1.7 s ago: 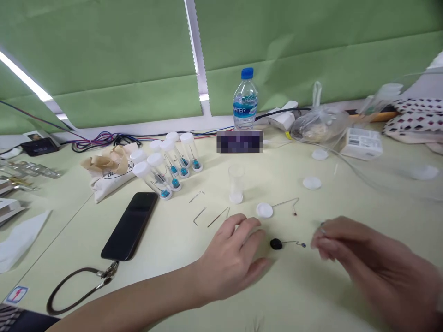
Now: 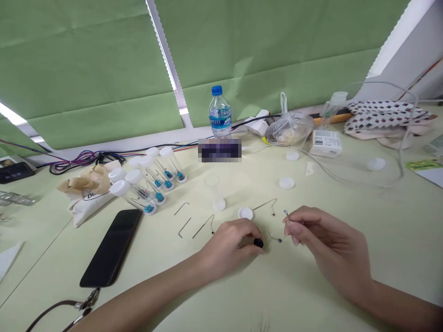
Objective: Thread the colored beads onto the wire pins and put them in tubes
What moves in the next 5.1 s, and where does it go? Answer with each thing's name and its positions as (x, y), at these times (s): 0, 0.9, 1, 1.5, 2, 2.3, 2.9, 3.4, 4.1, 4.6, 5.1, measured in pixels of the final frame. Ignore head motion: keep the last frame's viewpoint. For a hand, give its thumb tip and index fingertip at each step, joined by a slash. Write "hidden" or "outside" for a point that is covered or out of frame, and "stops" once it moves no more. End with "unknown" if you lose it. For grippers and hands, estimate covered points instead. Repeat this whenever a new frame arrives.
black bead with bent wire pin: (258, 243) (242, 246) (242, 246) (237, 244) (242, 245) (241, 247) (241, 248) (241, 253) (236, 247) (239, 250) (231, 239)
small silver hex key: (287, 215) (263, 254) (264, 253) (262, 255) (258, 253) (256, 252) (256, 250) (254, 255) (253, 249) (254, 251) (261, 252)
left hand: (263, 250)/(264, 247) (249, 254)/(254, 241) (247, 250)/(254, 238) (248, 257)/(236, 243) (248, 252)/(248, 241) (252, 261)/(247, 247) (249, 258)/(248, 246) (249, 261)/(252, 256) (246, 250)/(247, 254) (249, 258)/(250, 255) (241, 240)/(242, 244)
right hand: (288, 223)/(289, 230) (275, 260)/(272, 266) (276, 261)/(273, 267) (273, 262)/(270, 268) (269, 260)/(267, 269) (269, 259)/(265, 268) (275, 256)/(264, 260) (262, 253)/(267, 270) (289, 269)/(264, 256) (264, 251)/(263, 266) (272, 259)/(255, 243)

